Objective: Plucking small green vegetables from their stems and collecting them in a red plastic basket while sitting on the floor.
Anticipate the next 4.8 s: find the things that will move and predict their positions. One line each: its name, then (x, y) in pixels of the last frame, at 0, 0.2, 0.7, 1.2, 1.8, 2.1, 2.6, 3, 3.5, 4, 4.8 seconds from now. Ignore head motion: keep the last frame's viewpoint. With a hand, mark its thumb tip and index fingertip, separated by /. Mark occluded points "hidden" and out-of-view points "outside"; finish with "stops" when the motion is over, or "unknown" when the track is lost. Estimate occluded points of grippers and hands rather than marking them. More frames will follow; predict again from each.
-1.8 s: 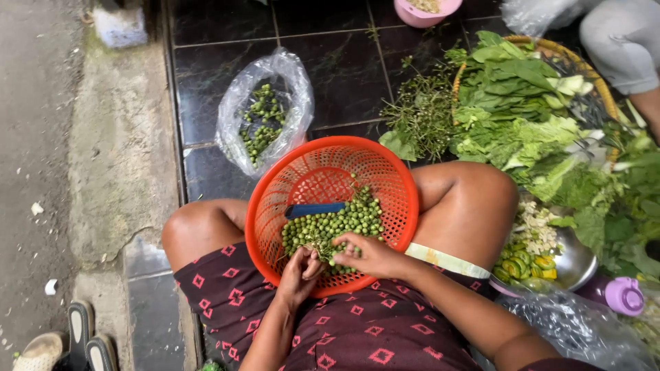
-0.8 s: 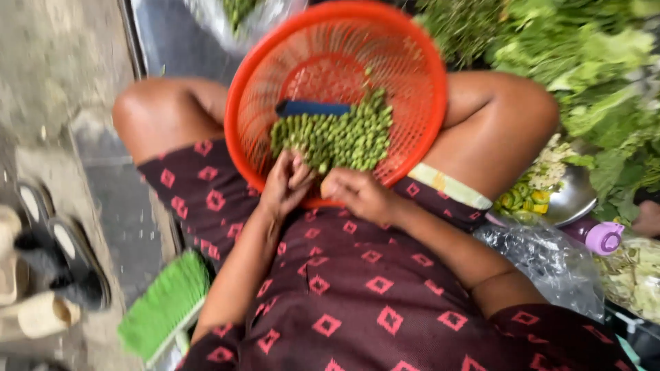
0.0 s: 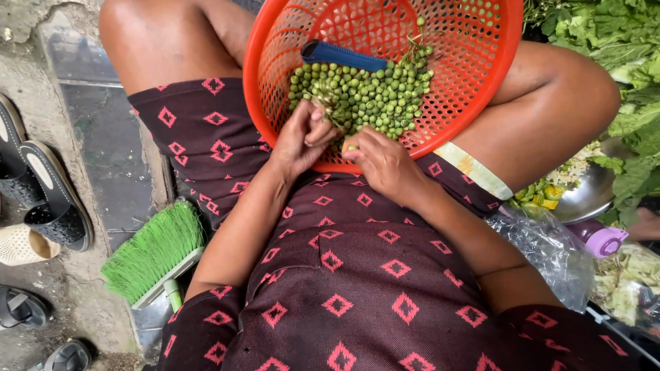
sprig of small green berries: (326, 100) (321, 99) (329, 112) (340, 125) (333, 120) (340, 129) (338, 129) (342, 129) (343, 132) (350, 133) hidden
left hand: (317, 106)/(317, 116) (318, 108)/(313, 120) (319, 112)/(313, 121) (327, 120)/(320, 133) (326, 119)/(318, 133) (326, 120)/(316, 138) (325, 121)/(315, 141) (327, 123)/(325, 138) (331, 126)/(330, 134) (335, 126)/(341, 137) (352, 137)/(377, 138)
right hand: (346, 150)/(345, 154) (360, 141)/(350, 141) (349, 116)/(337, 115) (348, 150)/(358, 154) (351, 178)/(340, 188) (364, 128)/(353, 133) (343, 144)/(332, 119) (346, 146)/(339, 138) (352, 146)/(337, 137) (373, 115)/(364, 93) outside

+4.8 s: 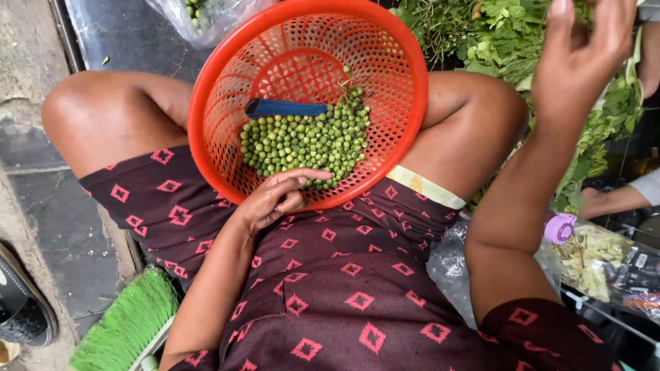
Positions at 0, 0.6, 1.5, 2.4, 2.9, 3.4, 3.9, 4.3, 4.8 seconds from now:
sprig of small green berries: (351, 98) (353, 95) (312, 178) (312, 185) (312, 189) (311, 192) (311, 188) stops
left hand: (305, 180)/(329, 176) (310, 175)/(332, 171) (311, 170)/(319, 166) (312, 174)/(314, 177) (315, 180)/(315, 186) (314, 180)/(314, 186) (310, 177)/(313, 178) (309, 173)/(311, 177) (307, 167)/(307, 172)
right hand: outside (363, 97)/(356, 79) (317, 174)/(308, 169) (318, 182)/(324, 181) (312, 153)/(311, 162) (323, 168)/(335, 185) (322, 188)/(320, 190) (318, 185)/(324, 193) (313, 190)/(316, 188)

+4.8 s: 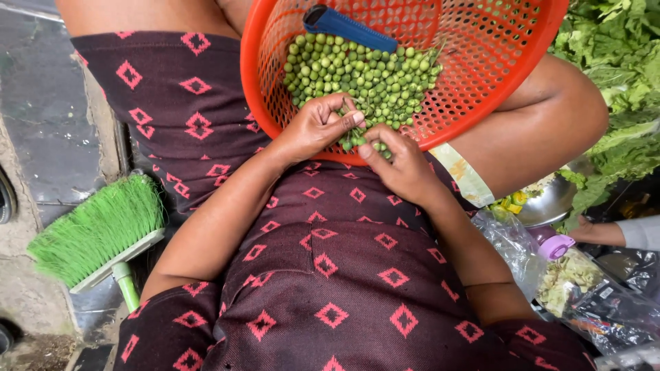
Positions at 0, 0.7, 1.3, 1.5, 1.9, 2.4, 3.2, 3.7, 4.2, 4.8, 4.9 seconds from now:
sprig of small green berries: (357, 137) (353, 124) (351, 135) (346, 126) (355, 126) (341, 111) (339, 106) (358, 125) hidden hidden hidden
sprig of small green berries: hidden hidden hidden hidden hidden hidden (441, 56) (441, 56) (441, 56) (423, 54) (424, 53)
left hand: (359, 117)/(357, 122) (354, 109)/(355, 115) (356, 115)/(357, 121) (353, 107)/(354, 116) (353, 108)/(353, 111) (342, 91)/(347, 102) (341, 91)/(347, 103) (360, 127)/(360, 129) (361, 111)/(381, 100) (354, 104)/(369, 84) (354, 105)/(368, 83)
right hand: (361, 146)/(363, 144) (355, 163)/(351, 171) (352, 142)/(353, 149) (343, 168)/(343, 178) (344, 141)/(350, 149) (354, 160)/(345, 156) (354, 148)/(342, 145) (366, 138)/(361, 111) outside (417, 64)/(416, 43) (417, 65)/(417, 43)

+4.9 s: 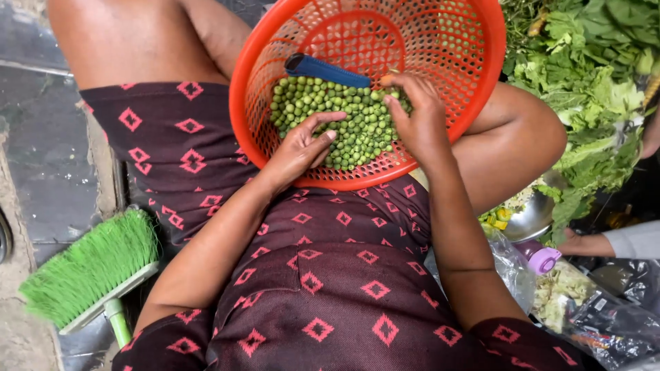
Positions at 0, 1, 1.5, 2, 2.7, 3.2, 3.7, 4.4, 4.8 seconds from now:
sprig of small green berries: (393, 88) (347, 146) (345, 160) (343, 156) (335, 153) (324, 141) (340, 153) hidden hidden
left hand: (334, 135)/(346, 116) (342, 147)/(338, 144) (341, 160)/(339, 157) (338, 155)/(335, 152) (339, 151)/(335, 151) (336, 151)/(333, 151) (340, 158)/(340, 157) (347, 154)/(352, 160) (351, 150)/(358, 157)
right hand: (387, 98)/(385, 80) (361, 147)/(362, 136) (350, 159)/(351, 151) (358, 160)/(353, 156) (349, 164)/(336, 175) (335, 175)/(328, 176) (360, 155)/(356, 131) (602, 37)/(616, 29) (499, 13)/(475, 13)

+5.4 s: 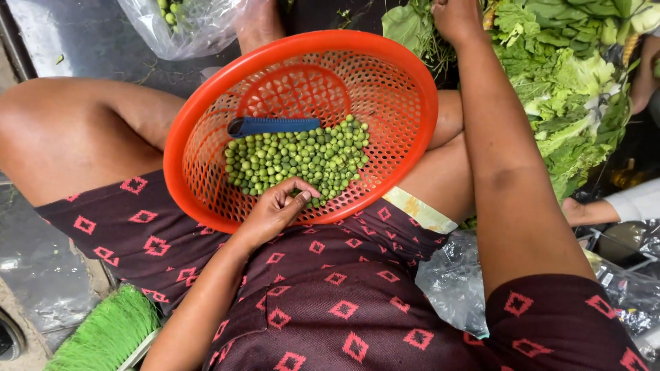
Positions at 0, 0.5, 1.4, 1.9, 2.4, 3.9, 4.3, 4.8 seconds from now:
red plastic basket: (300, 130) (300, 130) (300, 130) (300, 130) (300, 130) (300, 130) (303, 147) (302, 143)
right hand: (434, 9)/(436, 15) (451, 6)/outside (459, 36)/(467, 37) (448, 34)/(457, 22) (431, 34)/(447, 28) (492, 76)/(490, 50) (423, 8)/outside outside

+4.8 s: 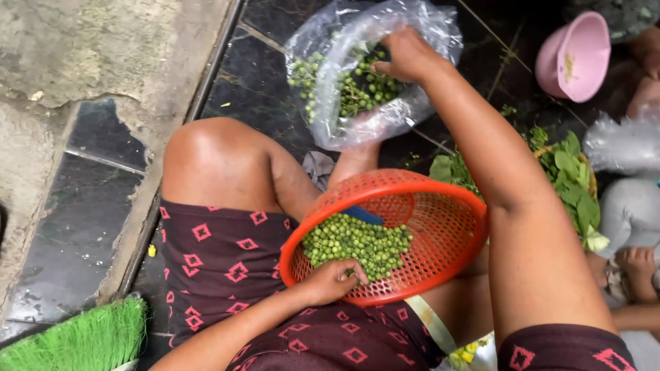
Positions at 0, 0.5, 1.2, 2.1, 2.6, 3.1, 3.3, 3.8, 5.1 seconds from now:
handful of green berry sprigs: (366, 85) (360, 100) (363, 96) (545, 147) (366, 238) (382, 233) stops
handful of green berry sprigs: hidden hidden hidden hidden hidden hidden (372, 84) (380, 101) (405, 222)
clear plastic bag of green berries: (369, 72) (378, 84) (374, 74) (368, 122) (368, 122) (368, 122) (368, 122) (388, 106) (366, 107)
left hand: (358, 277)/(365, 283) (360, 275)/(366, 281) (360, 273)/(366, 280) (362, 280)/(368, 288) (358, 300)/(364, 306) (360, 297)/(366, 306) (360, 291)/(369, 300) (360, 281)/(368, 288) (360, 286)/(369, 295)
right hand: (371, 70)/(384, 46) (360, 84)/(356, 77) (347, 93)/(349, 57) (580, 158)/(553, 116) (389, 267)/(367, 256) (414, 91)/(435, 102) (379, 86)/(391, 54) (354, 127)/(368, 130) (405, 99)/(398, 95)

